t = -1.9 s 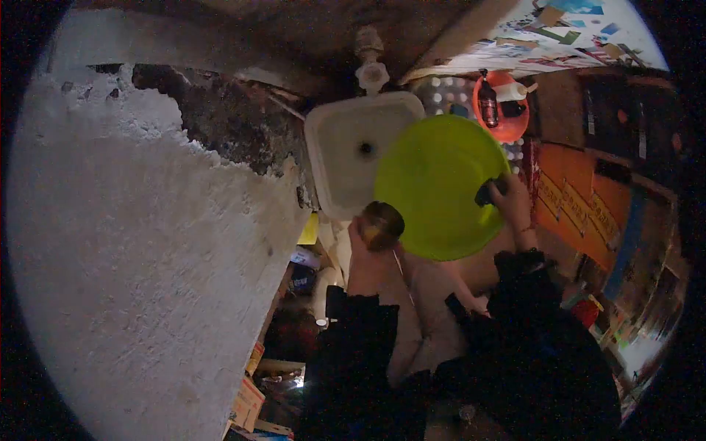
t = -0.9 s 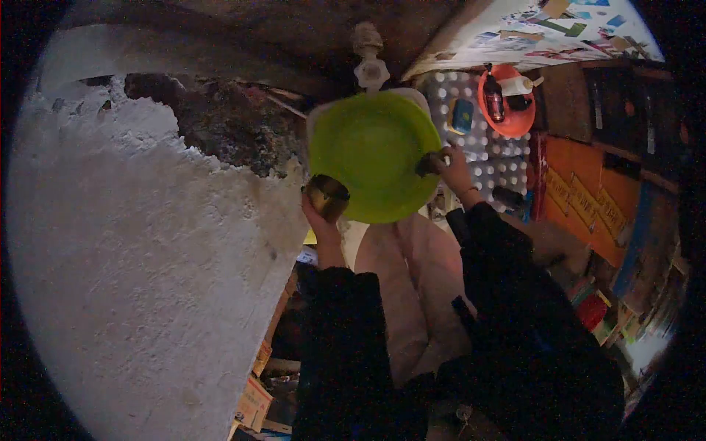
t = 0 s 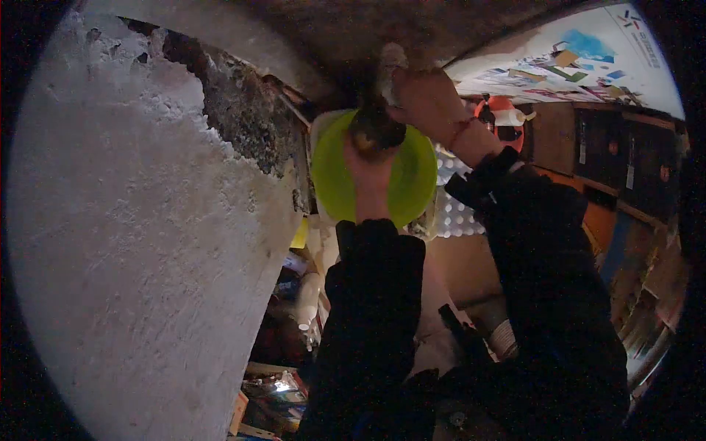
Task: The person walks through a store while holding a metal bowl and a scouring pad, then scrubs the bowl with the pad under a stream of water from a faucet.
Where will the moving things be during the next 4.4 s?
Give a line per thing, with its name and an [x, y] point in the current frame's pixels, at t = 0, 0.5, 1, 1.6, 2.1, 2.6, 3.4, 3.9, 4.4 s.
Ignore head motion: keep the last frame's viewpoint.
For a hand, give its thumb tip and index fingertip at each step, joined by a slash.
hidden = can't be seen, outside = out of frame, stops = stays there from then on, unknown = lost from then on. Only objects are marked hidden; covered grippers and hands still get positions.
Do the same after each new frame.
small metal bowl: [377, 130] [380, 120] [385, 121] [389, 124] [391, 125] [385, 125] [390, 122] [388, 125] [364, 155]
dark scouring pad: hidden hidden [438, 146] [435, 127] [432, 122] [428, 128] [438, 135] [444, 138] [440, 143]
left hand: [342, 132]/[364, 116] [346, 122]/[365, 104] [349, 120]/[373, 105] [356, 121]/[380, 108] [359, 119]/[384, 106] [351, 121]/[377, 108] [356, 119]/[378, 107] [360, 124]/[373, 111] [345, 148]/[355, 140]
right hand: [391, 103]/[404, 77] [396, 104]/[395, 73] [433, 127]/[434, 117] [444, 126]/[441, 112] [442, 126]/[442, 105] [436, 125]/[437, 113] [450, 131]/[453, 119] [455, 134]/[457, 123] [452, 139]/[454, 128]

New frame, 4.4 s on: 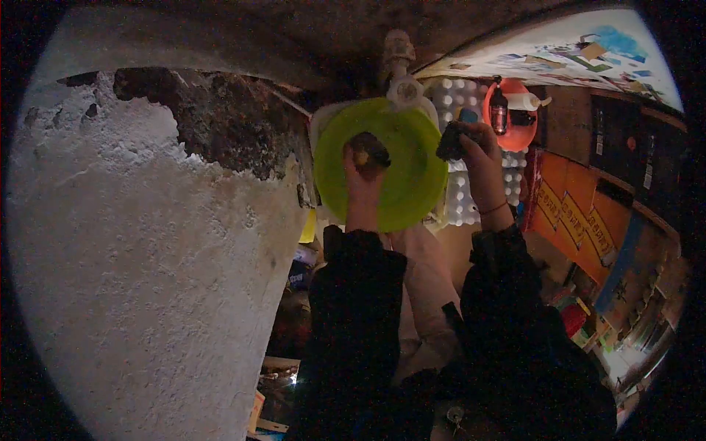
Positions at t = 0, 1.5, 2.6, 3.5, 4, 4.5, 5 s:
small metal bowl: [367, 153] [392, 125] [390, 132] [391, 130] [393, 127] [383, 128] [385, 130]
dark scouring pad: [450, 142] [401, 125] [397, 133] [395, 128] [396, 126] [385, 125] [391, 124]
left hand: [346, 147]/[357, 137] [365, 119]/[383, 101] [365, 119]/[386, 111] [364, 119]/[385, 112] [370, 116]/[391, 108] [361, 120]/[380, 110] [362, 119]/[383, 113]
right hand: [463, 139]/[466, 125] [412, 122]/[409, 107] [398, 139]/[392, 131] [397, 131]/[393, 125] [397, 123]/[391, 112] [395, 137]/[389, 133] [394, 134]/[383, 127]

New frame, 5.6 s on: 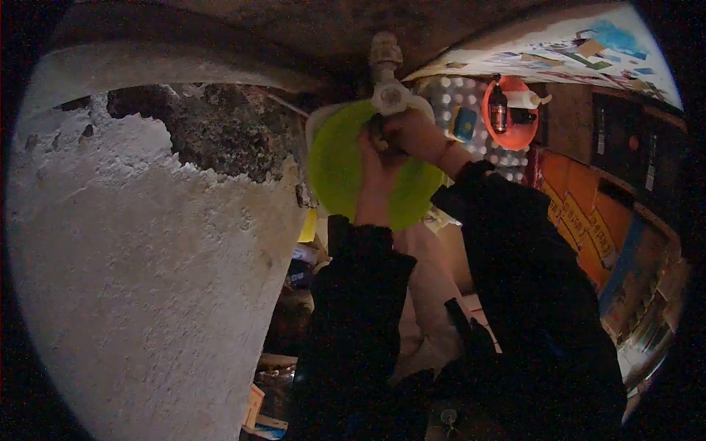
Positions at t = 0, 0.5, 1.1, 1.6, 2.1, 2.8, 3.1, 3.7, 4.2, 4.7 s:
small metal bowl: [386, 136] [362, 160] [348, 156] [379, 118] [392, 120] [373, 123] [387, 125] stops
dark scouring pad: [388, 133] [406, 155] [429, 149] [430, 126] [434, 119] [416, 123] [427, 137] [416, 138] [415, 143] [429, 138]
left hand: [362, 128]/[380, 118] [354, 148]/[359, 150] [344, 152]/[330, 152] [345, 121]/[366, 104] [353, 113]/[378, 100] [346, 120]/[355, 110] [363, 117]/[368, 111] [384, 129]/[371, 117] [361, 126]/[360, 114] [350, 127]/[366, 108]
right hand: [390, 139]/[390, 138] [405, 163]/[405, 156] [436, 154]/[435, 146] [438, 129]/[435, 118] [436, 117]/[429, 101] [411, 124]/[405, 102] [413, 116]/[405, 113] [410, 121]/[408, 105] [412, 136]/[401, 116] [414, 117]/[410, 110]

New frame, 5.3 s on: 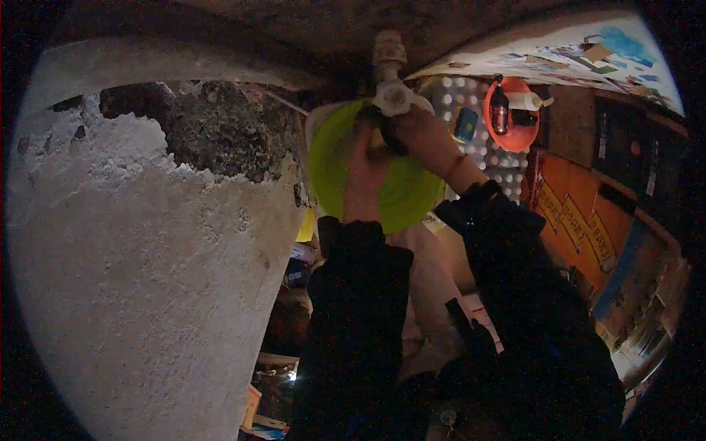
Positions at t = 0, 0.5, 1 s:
left hand: [362, 126]/[372, 110] [362, 128]/[384, 118] [356, 133]/[375, 123]
right hand: [402, 136]/[391, 123] [387, 138]/[383, 131] [386, 149]/[379, 143]

